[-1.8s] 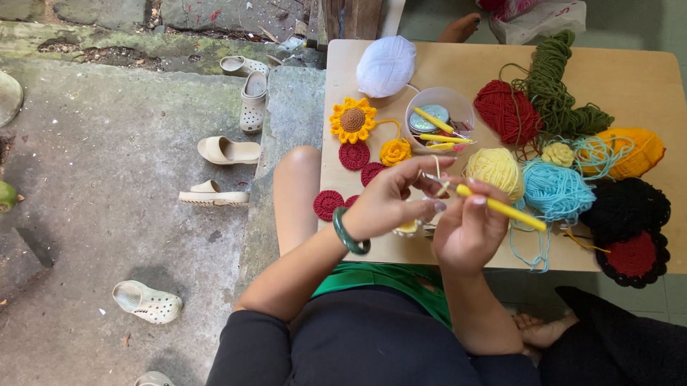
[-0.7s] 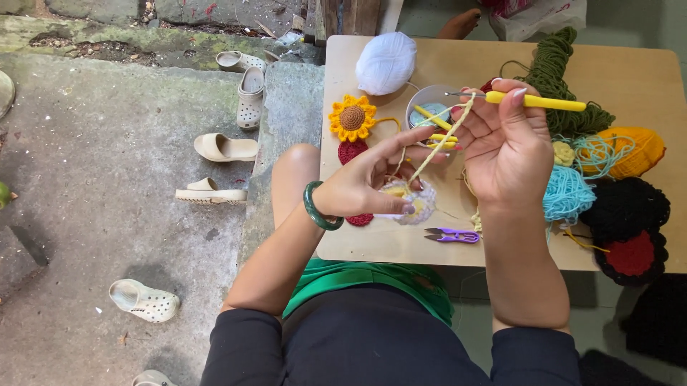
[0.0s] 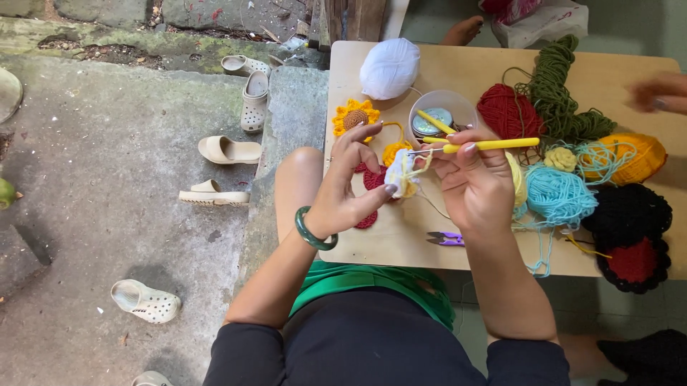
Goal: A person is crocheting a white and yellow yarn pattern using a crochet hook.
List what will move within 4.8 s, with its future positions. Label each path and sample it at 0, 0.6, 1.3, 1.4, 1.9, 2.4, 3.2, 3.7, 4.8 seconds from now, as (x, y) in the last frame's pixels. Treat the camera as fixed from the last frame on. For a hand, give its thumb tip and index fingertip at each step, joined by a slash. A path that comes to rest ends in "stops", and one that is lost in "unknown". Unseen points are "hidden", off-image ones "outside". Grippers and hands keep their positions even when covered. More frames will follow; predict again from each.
yellow-handled crochet hook: (476, 146) (461, 166) (487, 209) (483, 223) (488, 236) (498, 244) (490, 240) (496, 228) (486, 251)
white and yellow crochet piece: (403, 175) (400, 197) (413, 197) (416, 217) (422, 240) (401, 244) (419, 248) (398, 243) (404, 228)
left hand: (394, 187)/(377, 172) (394, 179)/(387, 167) (437, 190)/(440, 161) (446, 197)/(445, 163) (441, 218)/(441, 175) (432, 223)/(436, 184) (438, 225)/(443, 179) (430, 226)/(439, 179) (431, 230)/(449, 190)
right hand: (472, 144)/(460, 140) (464, 162)/(455, 160) (480, 205)/(469, 196) (473, 219)/(467, 207) (477, 244)/(473, 227) (494, 253)/(488, 240) (485, 246)/(486, 239) (504, 234)/(497, 226) (490, 257)/(475, 254)

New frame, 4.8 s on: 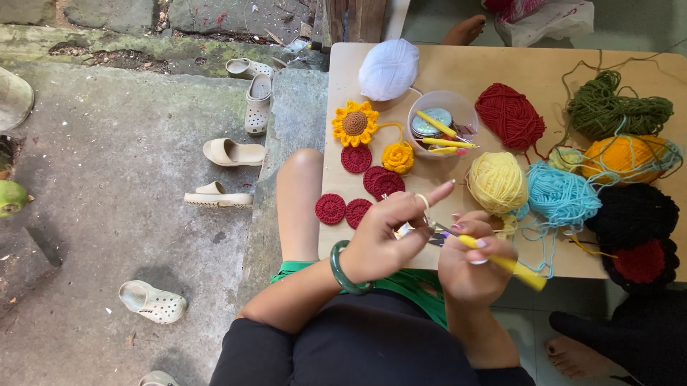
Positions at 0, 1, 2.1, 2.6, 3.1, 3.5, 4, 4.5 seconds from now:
yellow-handled crochet hook: (487, 253) (498, 237) (509, 246) (499, 233) (472, 185) (465, 132) (513, 182) (549, 207)
white and yellow crochet piece: (404, 229) (406, 253) (417, 243) (408, 244) (420, 222) (383, 180) (421, 221) (434, 218)
left hand: (431, 232)/(448, 191) (425, 231)/(440, 184) (429, 238)/(450, 181) (437, 236)/(445, 174) (430, 209)/(399, 146) (378, 221)/(385, 204) (384, 212)/(416, 189) (421, 229)/(438, 203)
right hand: (492, 259)/(476, 256) (513, 245)/(506, 236) (506, 252)/(511, 245) (500, 240)/(496, 231) (483, 189)/(471, 188) (469, 132)/(461, 126) (528, 181)/(517, 178) (567, 208)/(560, 199)

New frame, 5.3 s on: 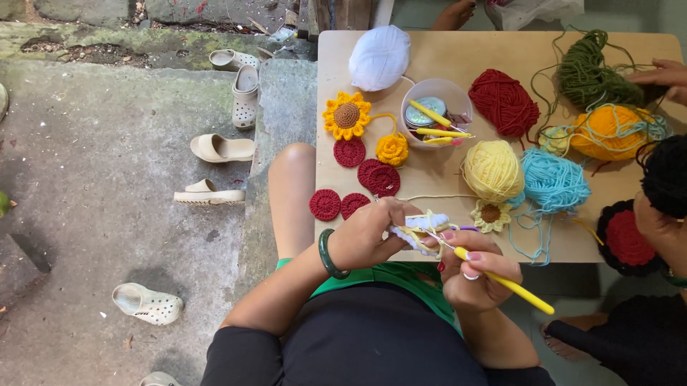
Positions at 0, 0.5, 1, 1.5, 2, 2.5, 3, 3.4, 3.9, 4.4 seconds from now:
yellow-handled crochet hook: (488, 272) (499, 258) (484, 278) (490, 268) (501, 268) (486, 271) (469, 281) (461, 281) (469, 286) (481, 288)
white and yellow crochet piece: (421, 232) (423, 228) (426, 227) (422, 217) (424, 225) (421, 225) (422, 227) (424, 228) (426, 235) (437, 228)
left hand: (413, 236)/(402, 223) (413, 235)/(402, 238) (415, 234)/(399, 234) (418, 237)/(407, 219) (408, 221)/(420, 220) (409, 230)/(418, 231) (411, 234)/(416, 232) (415, 235)/(419, 235) (415, 244)/(409, 223) (411, 246)/(408, 238)
right hand: (470, 264)/(469, 260) (484, 254)/(482, 247) (465, 275)/(465, 265) (480, 269)/(476, 257) (489, 264)/(489, 258) (469, 267)/(472, 256) (452, 276)/(455, 263) (437, 269)/(444, 264) (441, 271)/(451, 277) (461, 283)/(467, 277)

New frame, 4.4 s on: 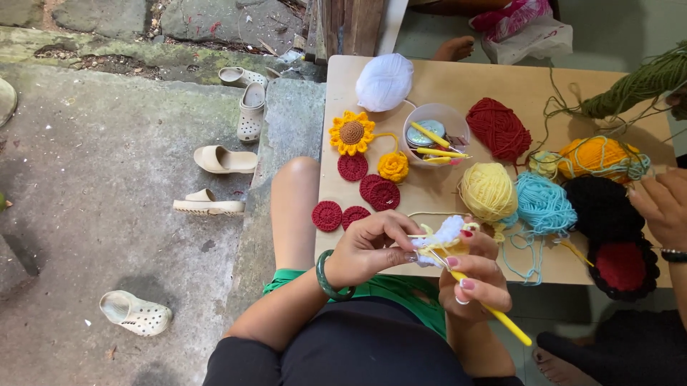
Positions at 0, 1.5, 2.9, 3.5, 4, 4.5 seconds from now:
yellow-handled crochet hook: (480, 298) (460, 308) (450, 323) (461, 310) (453, 299) (460, 303)
white and yellow crochet piece: (438, 240) (440, 240) (432, 266) (427, 268) stops
left hand: (413, 257)/(410, 248) (415, 277)/(415, 278) (422, 284)/(436, 250) (419, 268)/(428, 233) (424, 278)/(422, 214) (421, 280)/(424, 210)
right hand: (461, 293)/(466, 287) (442, 294)/(444, 302) (444, 307)/(438, 321) (442, 298)/(452, 305) (429, 288)/(446, 299) (441, 300)/(453, 305)

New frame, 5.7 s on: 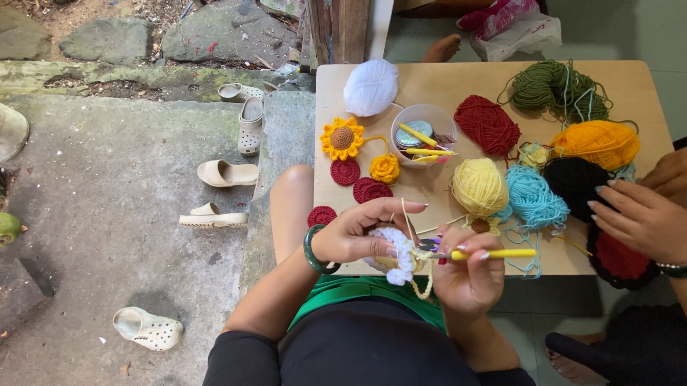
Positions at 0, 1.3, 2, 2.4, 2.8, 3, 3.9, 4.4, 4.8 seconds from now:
yellow-handled crochet hook: (477, 255) (452, 286) (457, 291) (467, 284) (462, 284) (468, 275) (461, 268) (469, 272) (473, 276)
white and yellow crochet piece: (393, 255) (397, 240) (426, 260) (420, 262) (427, 261) (417, 262) (411, 254) (405, 247) (399, 249)
left hand: (392, 248)/(420, 206) (416, 269)/(425, 192) (431, 282)/(442, 214) (425, 272)/(446, 209) (425, 268)/(431, 209) (420, 267)/(426, 201) (414, 254)/(418, 185) (407, 247)/(413, 179) (403, 243)/(417, 177)
right hand: (481, 252)/(464, 256) (427, 284)/(418, 282) (441, 289)/(445, 290) (450, 285)/(452, 276) (452, 294)/(464, 284) (456, 286)/(471, 273) (447, 287)/(460, 273) (453, 284)/(454, 271) (459, 281)/(450, 269)

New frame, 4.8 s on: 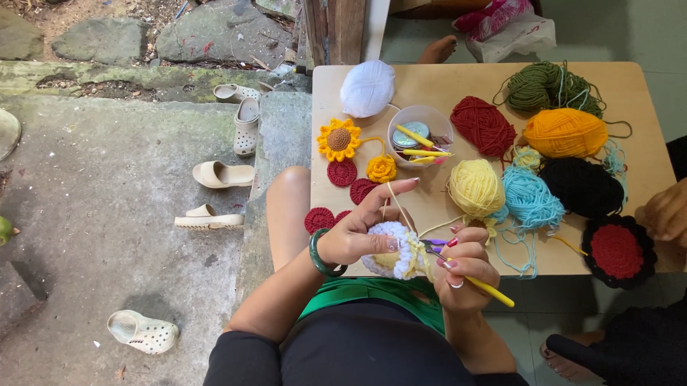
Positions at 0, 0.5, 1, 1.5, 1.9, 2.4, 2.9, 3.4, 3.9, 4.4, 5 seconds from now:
yellow-handled crochet hook: (468, 277) (473, 272) (470, 261) (464, 266) (464, 277) (469, 273) (469, 275) (467, 249) (453, 278) (459, 271) (471, 265)
white and yellow crochet piece: (394, 251) (391, 251) (397, 246) (397, 250) (392, 253) (388, 259) (385, 263) (402, 247) (408, 244) (412, 247) (407, 252)
left hand: (398, 245)/(412, 179) (395, 242)/(412, 179) (411, 257)/(424, 183) (410, 255)/(423, 182) (407, 261)/(428, 188) (401, 267)/(437, 204) (396, 267)/(442, 221) (411, 261)/(434, 197) (420, 247)/(422, 188) (419, 249)/(417, 186) (412, 253)/(424, 194)
right hand: (454, 282)/(445, 270) (464, 275)/(450, 264) (456, 255)/(445, 249) (451, 258)/(441, 253) (447, 275)/(439, 267) (454, 275)/(440, 268) (455, 275)/(438, 271) (456, 246)/(445, 240) (427, 259)/(424, 256) (440, 263)/(437, 259) (456, 264)/(449, 256)

